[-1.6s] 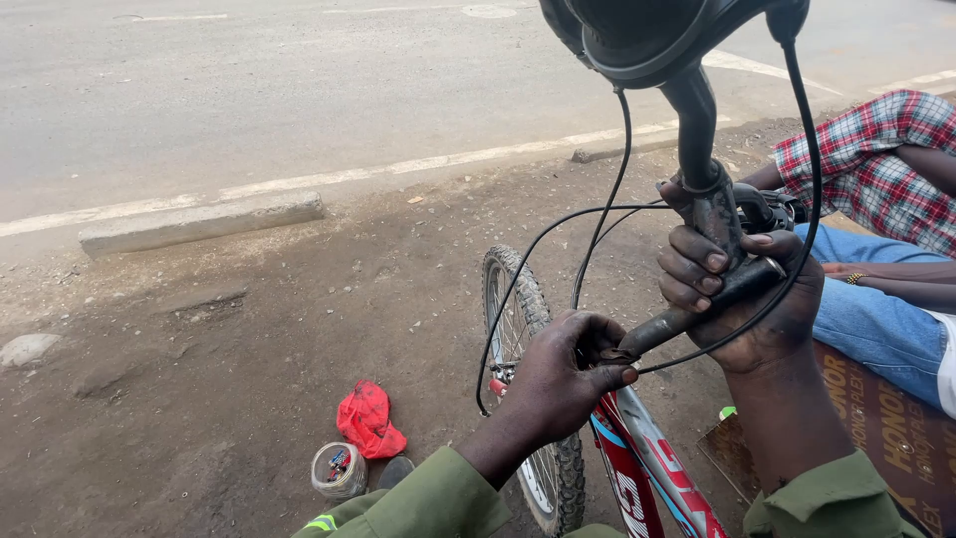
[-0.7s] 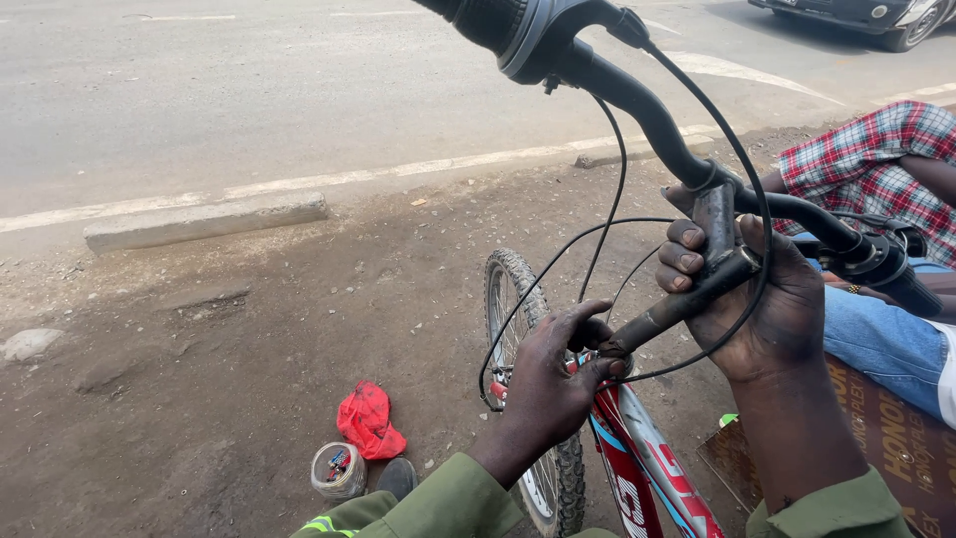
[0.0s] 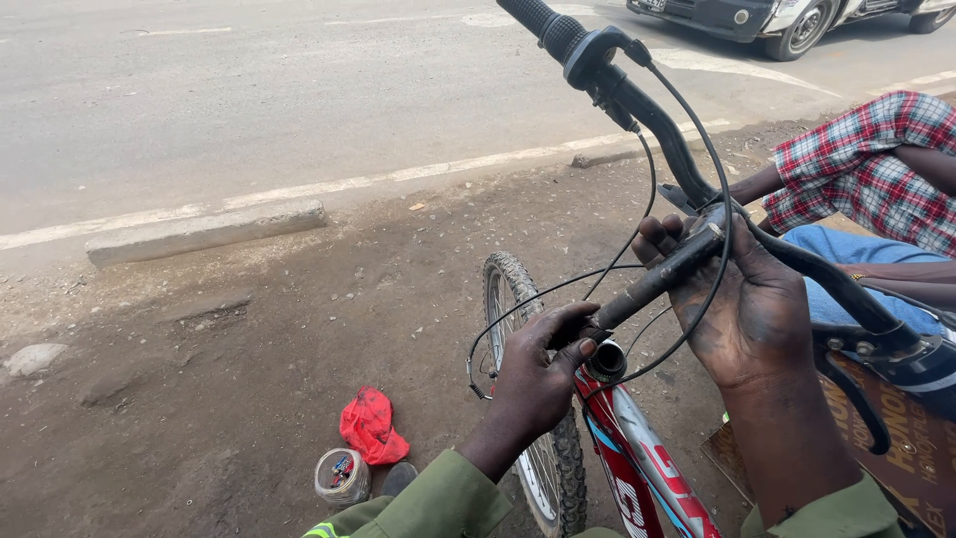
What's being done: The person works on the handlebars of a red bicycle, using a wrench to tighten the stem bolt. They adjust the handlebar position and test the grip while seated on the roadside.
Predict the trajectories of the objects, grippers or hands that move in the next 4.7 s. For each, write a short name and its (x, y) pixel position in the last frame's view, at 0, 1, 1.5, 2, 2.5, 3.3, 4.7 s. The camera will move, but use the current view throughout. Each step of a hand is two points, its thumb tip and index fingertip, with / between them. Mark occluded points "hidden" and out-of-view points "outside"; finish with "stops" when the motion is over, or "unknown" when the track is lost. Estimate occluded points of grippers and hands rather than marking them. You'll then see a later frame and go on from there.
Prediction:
black handlebar with stem: (714, 209) (755, 199) (756, 200) (753, 208) (749, 212) (741, 211) (728, 225)
left hand: (587, 347)/(595, 307) (604, 333)/(605, 286) (597, 335)/(606, 292) (594, 334)/(603, 312) (590, 343)/(587, 322) (594, 340)/(605, 317) (582, 312)/(597, 333)
right hand: (733, 212)/(702, 205) (793, 249)/(725, 192) (776, 253)/(722, 201) (775, 260)/(711, 206) (765, 251)/(708, 213) (755, 246)/(693, 212) (767, 207)/(688, 228)

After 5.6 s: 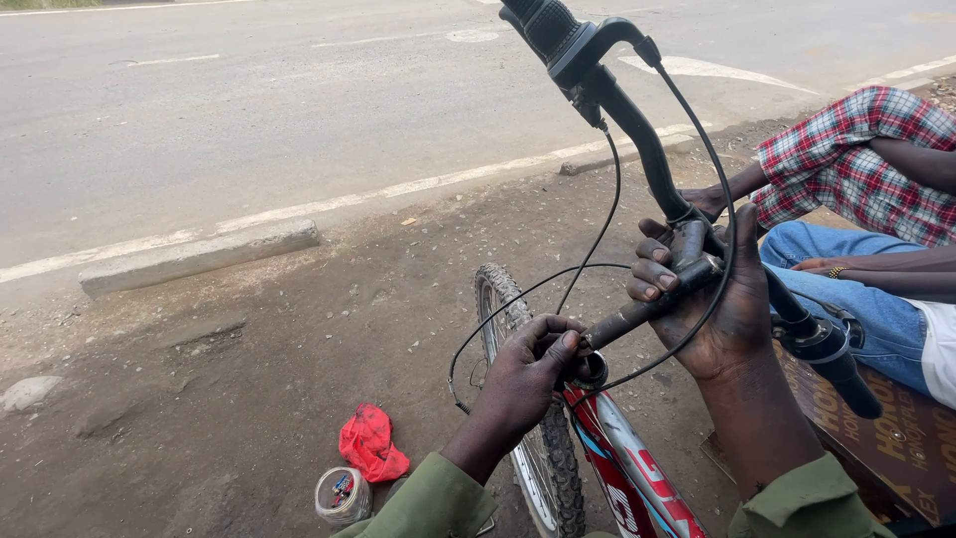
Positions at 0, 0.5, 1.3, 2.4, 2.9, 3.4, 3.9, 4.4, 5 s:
black handlebar with stem: (687, 221) (695, 195) (645, 218) (587, 250) (587, 250) (579, 255) (584, 263) stops
left hand: (576, 337)/(585, 334) (584, 376)/(585, 336) (597, 374)/(597, 347) (511, 351)/(497, 300) (422, 258)/(455, 241) (433, 305)/(443, 302) (458, 275)/(472, 272) (465, 317)/(490, 309) (547, 413)/(545, 393)
right hand: (751, 208)/(645, 226) (773, 219)/(640, 202) (706, 268)/(616, 253) (588, 323)/(554, 259) (577, 306)/(579, 289) (589, 319)/(572, 295) (584, 320)/(573, 302) (580, 296)/(581, 300) (588, 301)/(589, 300)

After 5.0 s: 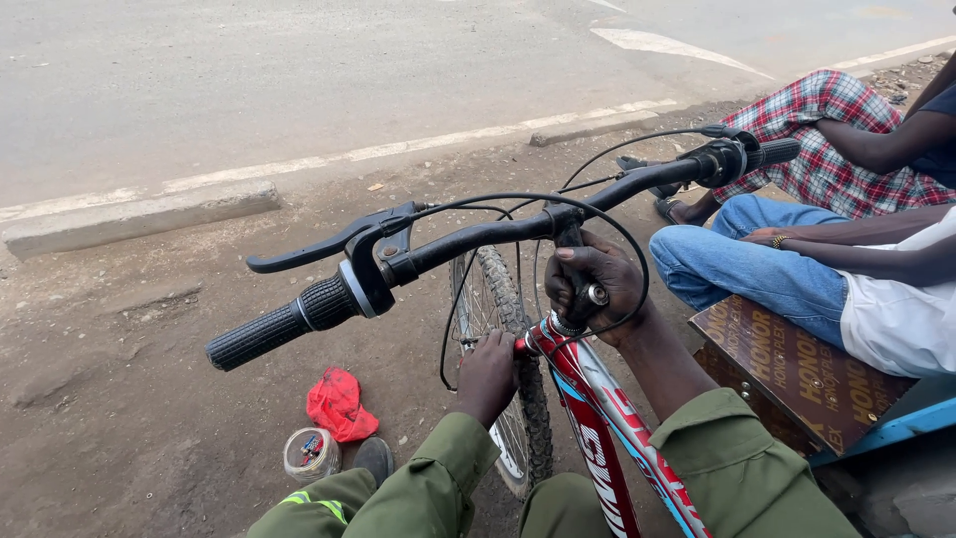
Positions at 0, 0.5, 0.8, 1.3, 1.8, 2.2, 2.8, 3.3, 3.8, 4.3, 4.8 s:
black handlebar with stem: (562, 218) (588, 221) (588, 220) (562, 212) (562, 214) (549, 217) hidden hidden hidden (520, 196) (602, 136)
L-shaped metal hex wrench: (448, 479) (448, 479) (448, 479) (448, 479) (448, 479) (448, 479) (448, 479) (448, 479) (439, 495) (408, 380) (714, 267)
left hand: (514, 367)/(512, 348) (523, 377)/(519, 361) (533, 373)/(518, 345) (470, 415)/(480, 395) (381, 320)/(366, 287) (301, 300)/(300, 275) unknown
right hand: (558, 252)/(559, 251) (584, 258)/(584, 258) (580, 254)/(581, 256) (581, 232)/(565, 255) (688, 249)/(645, 245) (431, 413)/(430, 394) (447, 483)/(453, 466) (452, 488)/(441, 468) (449, 491)/(447, 485) (413, 395)/(410, 389) (769, 311)/(720, 261)

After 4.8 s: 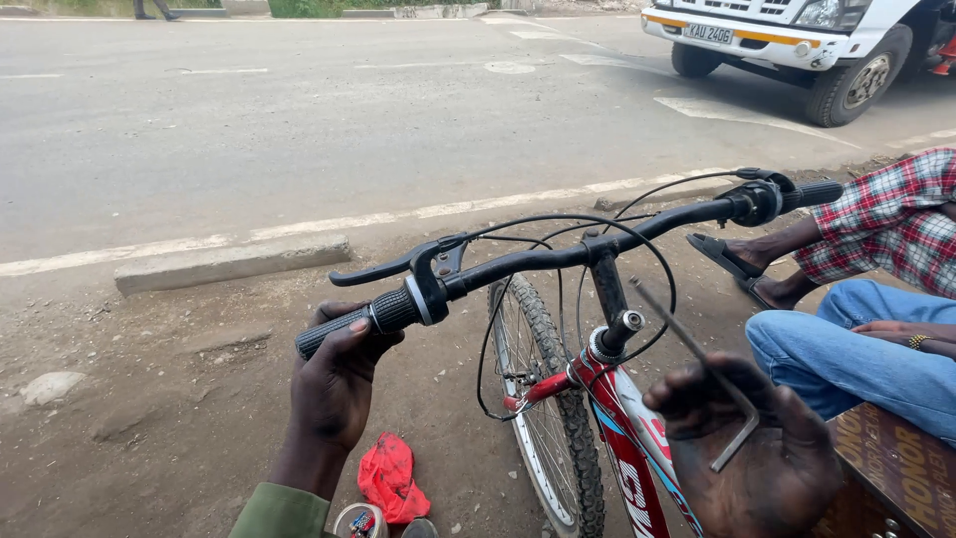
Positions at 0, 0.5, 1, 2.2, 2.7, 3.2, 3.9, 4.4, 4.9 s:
black handlebar with stem: (597, 248) (492, 238) (463, 223) (542, 285) (543, 281) (546, 286) (547, 288) (547, 279) (545, 276)
red bicycle: (614, 403) (550, 379) (548, 392) (600, 436) (602, 435) (602, 429) (597, 419) (592, 402) (587, 388)
L-shaped metal hex wrench: (705, 366) (629, 302) (597, 277) (580, 307) (579, 301) (580, 296) (580, 297) (587, 301) (574, 287)
left hand: (362, 327)/(355, 312) (448, 275)/(453, 281) (482, 225)/(492, 238) (554, 293)/(548, 293) (556, 284)/(549, 285) (558, 288)/(552, 291) (561, 293)/(554, 293) (563, 284)/(556, 283) (560, 281)/(556, 282)
right hand: (765, 406)/(711, 360) (616, 302)/(610, 307) (587, 287)/(585, 300) (598, 316)/(597, 316) (614, 297)/(627, 306) (610, 292)/(602, 300) (611, 297)/(613, 303) (620, 287)/(632, 299) (605, 287)/(604, 297)

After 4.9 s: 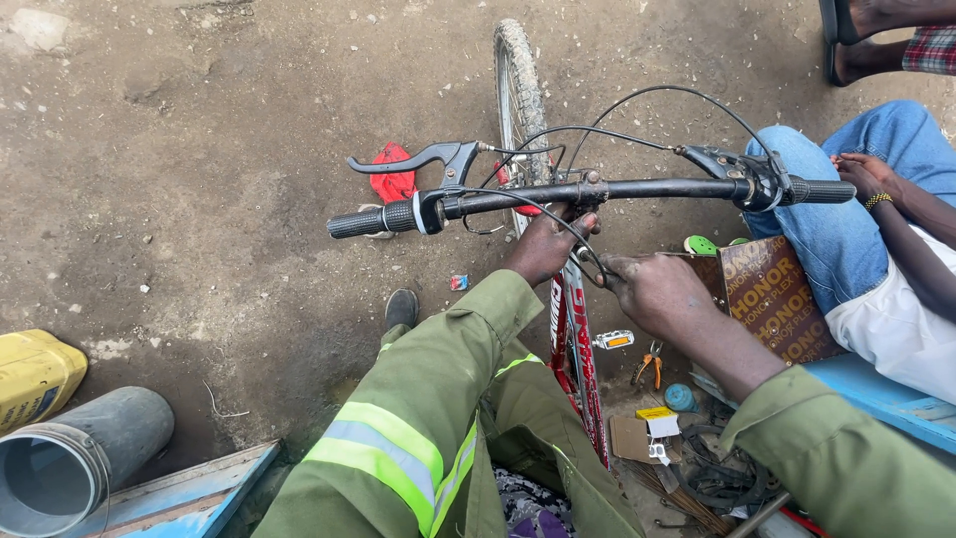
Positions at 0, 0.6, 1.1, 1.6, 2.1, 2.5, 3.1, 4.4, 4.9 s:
black handlebar with stem: (590, 191) (592, 192) (593, 194) (590, 195) (595, 188) (595, 188) (587, 187) (597, 167) (597, 167)
red bicycle: (568, 290) (568, 290) (567, 291) (567, 294) (572, 284) (572, 284) (576, 281) (573, 258) (574, 268)
L-shaped metal hex wrench: (596, 262) (600, 280) (648, 265) (665, 276) (614, 276) (617, 275) (563, 313) (579, 274) (589, 287)
left hand: (596, 219)/(596, 198) (596, 220)/(598, 196) (595, 224)/(595, 199) (592, 219)/(593, 204) (529, 205)/(528, 200) (471, 207)/(472, 201) (473, 229)/(473, 223) (549, 178)/(554, 182) (547, 232)/(541, 220)
right hand: (618, 281)/(614, 277) (608, 270)/(604, 279) (654, 279)/(645, 276) (697, 283)/(692, 280) (630, 290)/(627, 285) (638, 289)/(634, 287) (600, 295)/(587, 299) (577, 277)/(566, 283) (580, 287)/(572, 289)

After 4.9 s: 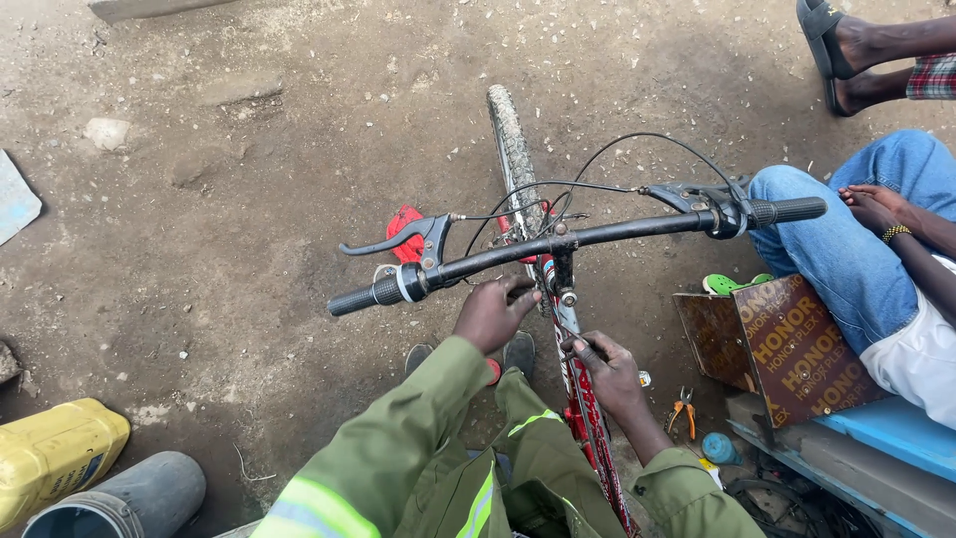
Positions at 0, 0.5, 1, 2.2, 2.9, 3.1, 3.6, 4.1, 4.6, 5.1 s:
black handlebar with stem: (560, 242) (558, 224) (565, 203) (569, 305) (583, 295) (580, 272) (586, 235) (589, 232) (589, 239) (573, 225)
red bicycle: (565, 324) (554, 312) (557, 297) (567, 380) (586, 387) (589, 380) (596, 353) (595, 347) (591, 342) (580, 323)
L-shaped metal hex wrench: (583, 341) (601, 312) (594, 289) (584, 378) (589, 380) (601, 366) (620, 323) (600, 329) (610, 310) (604, 306)
left hand: (535, 291)/(530, 279) (462, 258)/(466, 239) (459, 244)/(473, 218) (457, 338)/(478, 315) (576, 362)/(584, 307) (581, 342)/(591, 275) (590, 307)/(582, 229) (590, 301)/(581, 230) (589, 306)/(583, 231) (546, 251)/(563, 205)
right hand: (573, 342)/(566, 343) (623, 318)/(618, 313) (604, 304)/(598, 301) (596, 383)/(592, 377) (596, 413)/(574, 398) (601, 400)/(587, 370) (593, 348)/(620, 328) (575, 340)/(613, 330) (627, 283)/(616, 303) (603, 314)/(598, 317)

